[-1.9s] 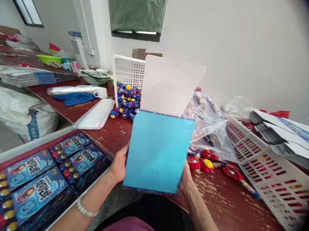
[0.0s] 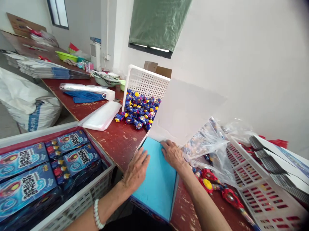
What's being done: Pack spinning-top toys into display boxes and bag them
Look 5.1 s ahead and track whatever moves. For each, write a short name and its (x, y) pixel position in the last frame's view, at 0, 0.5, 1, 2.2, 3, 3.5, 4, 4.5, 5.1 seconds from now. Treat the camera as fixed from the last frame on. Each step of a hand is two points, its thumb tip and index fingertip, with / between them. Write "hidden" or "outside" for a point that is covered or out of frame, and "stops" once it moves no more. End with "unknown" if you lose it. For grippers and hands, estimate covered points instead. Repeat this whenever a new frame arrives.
display box with white lid: (159, 160) (150, 153) (165, 167) (160, 156) stops
light blue cardboard insert: (155, 178) (145, 166) (162, 182) (156, 170) stops
red spinning-top toy: (192, 182) (192, 182) (195, 183) (165, 141) (151, 137) stops
red spinning-top toy: (207, 185) (207, 185) (207, 185) (207, 185) (209, 183) (211, 182) (171, 156) (161, 140) (164, 142)
left hand: (145, 164)/(151, 157) (149, 172)/(150, 157) (162, 190)/(167, 181) (155, 168)/(151, 152) (150, 161)/(144, 147) (159, 167)/(160, 157) (159, 161)/(158, 158) (150, 157)/(147, 149) (152, 158)/(147, 151)
right hand: (163, 150)/(161, 145) (185, 163)/(179, 154) (189, 180)/(188, 178) (165, 143)/(167, 134) (191, 159)/(190, 151) (209, 182)/(211, 173) (172, 152)/(173, 143) (158, 141)/(158, 132) (219, 173)/(227, 167)

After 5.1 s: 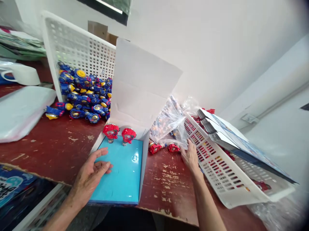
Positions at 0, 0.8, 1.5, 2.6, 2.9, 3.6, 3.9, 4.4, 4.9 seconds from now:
red spinning-top toy: (174, 148) (174, 148) (174, 148) (174, 154) (183, 146) (129, 144) (124, 144) (123, 147) (123, 144)
left hand: (111, 159)/(107, 149) (130, 154)/(136, 141) (122, 155)/(128, 139) (125, 156)/(126, 140) (120, 153)/(120, 139) (114, 150)/(114, 140) (118, 150)/(120, 137) (115, 149)/(117, 138) (113, 148)/(116, 139)

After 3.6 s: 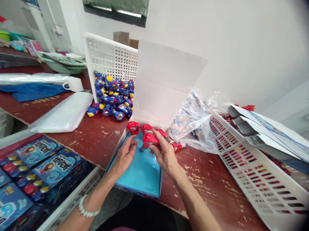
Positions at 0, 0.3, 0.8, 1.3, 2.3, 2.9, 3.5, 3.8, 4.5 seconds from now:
red spinning-top toy: (176, 146) (176, 146) (176, 146) (178, 150) (145, 150) (140, 154) stops
red spinning-top toy: hidden hidden hidden hidden hidden (169, 135) (188, 146) (184, 168) (169, 175)
left hand: (137, 144)/(136, 135) (141, 144)/(142, 133) (138, 143)/(139, 134) (136, 141)/(138, 134) (134, 141)/(138, 134) (133, 139)/(137, 134) unknown
right hand: (150, 146)/(153, 129) (148, 144)/(148, 128) (163, 144)/(160, 132) (181, 152)/(178, 145) (139, 161)/(138, 141) (169, 138)/(167, 132) (188, 152)/(190, 143) (185, 190)/(178, 171) (163, 184)/(173, 160)

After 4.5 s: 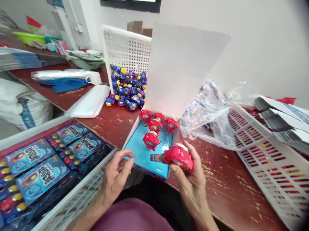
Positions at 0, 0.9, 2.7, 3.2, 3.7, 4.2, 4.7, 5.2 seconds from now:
red spinning-top toy: (178, 157) (144, 153) hidden hidden hidden (112, 127) stops
blue spinning-top toy head: hidden hidden hidden (174, 131) (162, 136) (162, 140) (162, 150) (165, 155)
toy handle tube with blue cap: hidden hidden hidden hidden hidden (186, 144) (178, 158) (178, 163)
left hand: (134, 161)/(133, 154) (128, 138)/(125, 126) unknown
right hand: (171, 164)/(182, 144) (151, 162)/(160, 141) (156, 119)/(157, 111) (212, 121)/(209, 122) unknown

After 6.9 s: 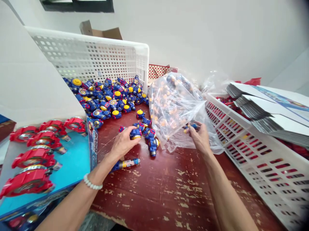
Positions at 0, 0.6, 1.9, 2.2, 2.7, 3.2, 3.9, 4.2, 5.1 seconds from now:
blue spinning-top toy head: (135, 133) (131, 161) (124, 178) (121, 170) (127, 160) (121, 146) stops
blue spinning-top toy head: (122, 130) (122, 130) (122, 130) (122, 130) (122, 130) (122, 130) (121, 124) (136, 166) (126, 195)
toy handle tube with blue cap: (192, 127) (162, 159) (157, 181) (153, 170) (151, 163) (136, 146) stops
toy handle tube with blue cap: hidden hidden hidden hidden hidden hidden (189, 130) (169, 162) (156, 197)
left hand: (138, 138)/(137, 129) (130, 153)/(133, 151) (133, 186)/(134, 176) (132, 177)/(131, 168) (134, 160)/(132, 154) (124, 141)/(123, 136) (127, 128)/(124, 122) (142, 168)/(144, 156) (135, 208)/(139, 197)
right hand: (190, 126)/(194, 122) (160, 163)/(162, 155) (153, 196)/(152, 179) (152, 181)/(149, 173) (146, 167)/(146, 169) (184, 129)/(181, 126) (192, 132)/(188, 131) (171, 164)/(167, 160) (158, 202)/(156, 193)

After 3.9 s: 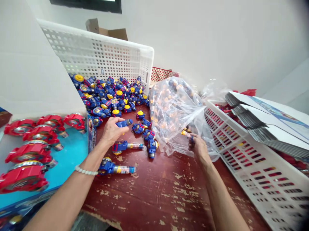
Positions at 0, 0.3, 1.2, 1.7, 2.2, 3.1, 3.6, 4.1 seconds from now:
blue spinning-top toy head: (122, 124) (136, 167) (125, 197) (128, 188) (116, 137) (119, 137) stops
blue spinning-top toy head: (138, 128) (138, 128) (138, 128) (138, 128) (138, 128) (137, 124) (135, 159) (127, 173)
toy handle tube with blue cap: (188, 135) (169, 165) (156, 200) (156, 195) (126, 134) (125, 131) stops
toy handle tube with blue cap: hidden hidden hidden hidden hidden hidden (161, 158) (156, 178)
left hand: (128, 128)/(124, 123) (143, 170)/(144, 158) (134, 210)/(138, 199) (136, 198)/(139, 191) (118, 137)/(120, 133) (141, 127)/(140, 123) (140, 151)/(139, 149) (136, 175)/(132, 169)
right hand: (191, 137)/(187, 135) (172, 167)/(167, 163) (158, 205)/(156, 196) (159, 196)/(157, 194) (189, 137)/(186, 135) (180, 128)/(183, 124) (163, 159)/(165, 154) (153, 176)/(154, 181)

